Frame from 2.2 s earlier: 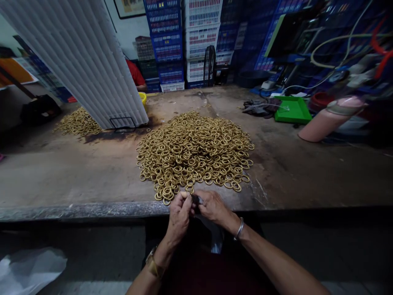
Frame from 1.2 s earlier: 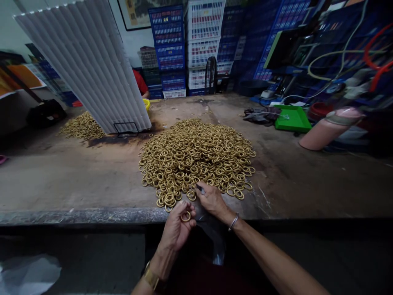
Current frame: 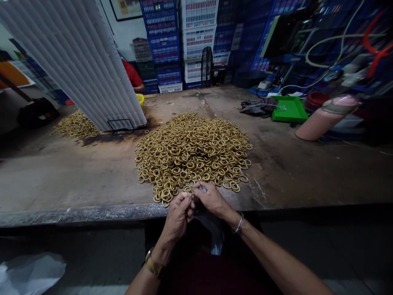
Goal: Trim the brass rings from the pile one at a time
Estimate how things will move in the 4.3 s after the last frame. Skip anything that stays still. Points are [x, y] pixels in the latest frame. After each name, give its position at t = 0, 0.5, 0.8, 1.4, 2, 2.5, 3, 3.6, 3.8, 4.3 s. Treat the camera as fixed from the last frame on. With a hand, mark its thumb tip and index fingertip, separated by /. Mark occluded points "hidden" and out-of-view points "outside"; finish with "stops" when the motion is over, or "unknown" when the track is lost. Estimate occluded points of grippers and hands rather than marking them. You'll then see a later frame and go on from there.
small dark trimming knife: [203, 188] [197, 199] [198, 187] [190, 185] [198, 191] [201, 187] [194, 199] [196, 198] [198, 186] [192, 184]
brass ring: [192, 196] [190, 197] [192, 200] [180, 211] hidden hidden hidden hidden hidden hidden
brass ring: hidden hidden hidden [188, 191] [189, 189] [190, 196] [188, 198] [190, 202] [187, 202] [177, 208]
left hand: [190, 195]/[192, 200] [192, 195]/[192, 203] [189, 201]/[191, 206] [179, 197]/[181, 202] [188, 193]/[190, 194] [189, 194]/[192, 200] [189, 195]/[190, 202] [189, 201]/[190, 210] [185, 203]/[185, 210] [177, 198]/[180, 201]
right hand: [194, 188]/[194, 194] [199, 203]/[194, 204] [202, 193]/[197, 190] [192, 188]/[190, 186] [192, 193]/[191, 196] [192, 188]/[192, 195] [198, 202]/[194, 204] [198, 198]/[194, 201] [200, 190]/[197, 189] [192, 187]/[192, 184]

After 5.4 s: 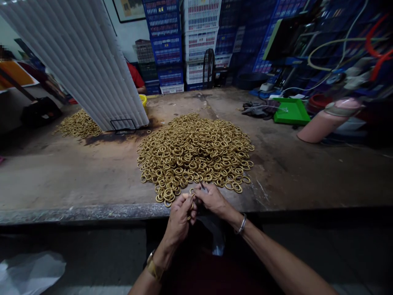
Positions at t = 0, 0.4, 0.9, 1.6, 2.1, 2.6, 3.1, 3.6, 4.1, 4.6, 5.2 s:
small dark trimming knife: [203, 188] [205, 186] [198, 201] [193, 187] [202, 186] [204, 188] [204, 192] [201, 199] [199, 202] [198, 180] [199, 180]
brass ring: [193, 198] [193, 199] [191, 200] [181, 206] hidden hidden hidden hidden hidden hidden hidden
brass ring: [192, 191] [192, 191] [192, 191] [193, 192] [193, 195] [193, 198] [193, 200] [193, 198] [193, 200] [186, 217] hidden
left hand: [193, 196]/[195, 201] [191, 197]/[191, 203] [191, 199]/[191, 205] [181, 199]/[184, 197] [187, 197]/[187, 193] [192, 198]/[194, 199] [193, 198]/[194, 205] [191, 197]/[191, 204] [192, 198]/[191, 206] [189, 202]/[191, 207] [190, 201]/[188, 205]
right hand: [194, 190]/[196, 196] [195, 190]/[197, 196] [197, 203]/[196, 206] [195, 191]/[194, 188] [195, 194]/[198, 195] [196, 195]/[198, 196] [196, 193]/[198, 199] [198, 199]/[199, 205] [199, 203]/[196, 207] [198, 183]/[198, 175] [200, 183]/[197, 180]

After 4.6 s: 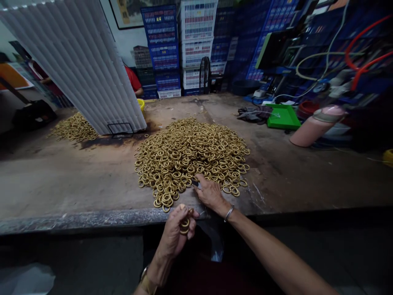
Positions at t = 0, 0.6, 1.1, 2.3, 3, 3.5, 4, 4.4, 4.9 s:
small dark trimming knife: [196, 184] [197, 184] [202, 188] [202, 185] [212, 188] [211, 191] [205, 204] [205, 197] [205, 191]
brass ring: hidden hidden [200, 190] [200, 191] [200, 193] [203, 197] [202, 200] [205, 204] [200, 228]
left hand: [187, 206]/[190, 212] [188, 205]/[187, 209] [193, 204]/[193, 206] [193, 192]/[192, 193] [201, 193]/[200, 193] [204, 198]/[205, 207] [202, 198]/[202, 205] [205, 206]/[204, 213] [202, 220]/[204, 221]
right hand: [196, 187]/[195, 179] [198, 187]/[195, 184] [203, 190]/[199, 188] [205, 188]/[203, 187] [205, 190]/[204, 191] [202, 192]/[205, 198] [206, 205]/[204, 208] [207, 200]/[203, 199] [204, 193]/[207, 189]

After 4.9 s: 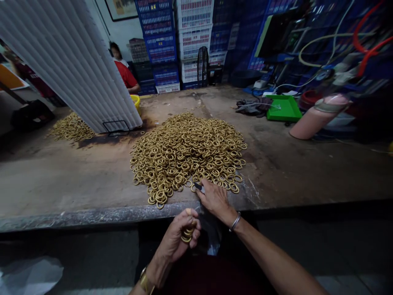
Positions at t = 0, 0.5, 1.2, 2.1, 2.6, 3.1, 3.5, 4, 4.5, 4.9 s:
small dark trimming knife: [199, 187] [199, 198] [199, 197] [194, 207] [194, 208] [200, 192] [197, 198] [200, 197] [195, 212] [199, 189]
brass ring: [193, 188] [192, 200] [188, 205] [188, 204] [189, 202] [194, 206] [189, 206] [189, 209] [188, 207] hidden
left hand: [193, 217]/[195, 218] [186, 199]/[187, 203] [190, 205]/[191, 210] [189, 203]/[190, 209] [188, 204]/[191, 208] [191, 210]/[193, 214] [189, 208]/[189, 218] [189, 211]/[190, 218] [186, 210]/[188, 219] [196, 225]/[195, 236]
right hand: [198, 190]/[201, 185] [195, 200]/[192, 196] [189, 199]/[192, 204] [196, 209]/[193, 211] [196, 210]/[193, 212] [201, 196]/[197, 196] [188, 202]/[192, 209] [190, 201]/[193, 209] [197, 215]/[192, 217] [199, 193]/[198, 190]

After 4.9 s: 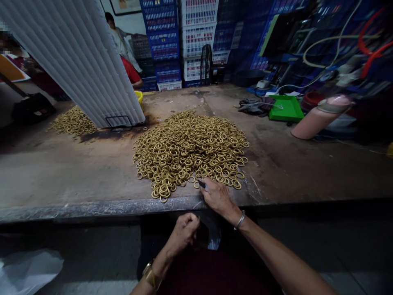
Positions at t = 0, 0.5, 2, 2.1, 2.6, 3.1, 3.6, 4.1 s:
small dark trimming knife: [203, 184] [197, 181] [198, 198] [197, 197] [190, 180] [198, 183] [202, 186] [204, 185]
brass ring: [197, 184] [196, 185] [195, 191] [194, 194] [186, 200] hidden hidden hidden
left hand: [200, 219]/[198, 229] [208, 233]/[205, 233] [195, 194]/[195, 200] [194, 194]/[195, 201] [184, 194]/[187, 196] [186, 190]/[186, 189] [192, 192]/[194, 198] [190, 193]/[192, 198]
right hand: [203, 188]/[201, 185] [200, 185]/[200, 180] [201, 201]/[198, 201] [201, 198]/[198, 198] [192, 182]/[193, 178] [196, 186]/[195, 183] [194, 189]/[195, 193] [195, 188]/[195, 192]

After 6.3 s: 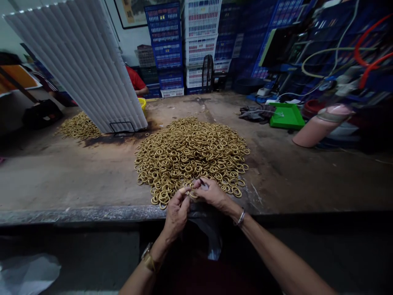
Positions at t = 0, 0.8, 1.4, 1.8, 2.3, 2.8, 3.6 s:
small dark trimming knife: [203, 184] [203, 193] [204, 195] [195, 206] [187, 195] [185, 191] [198, 194]
brass ring: [193, 194] [192, 201] [191, 200] [190, 203] [178, 213] hidden hidden
left hand: [191, 196]/[190, 189] [191, 203]/[193, 203] [188, 200]/[191, 206] [189, 199]/[190, 210] [178, 204]/[181, 213] [172, 204]/[175, 204] [186, 204]/[188, 209]
right hand: [195, 192]/[194, 189] [193, 195]/[196, 200] [196, 197]/[196, 203] [196, 209]/[193, 211] [189, 197]/[188, 193] [186, 193]/[187, 189] [189, 196]/[190, 202]

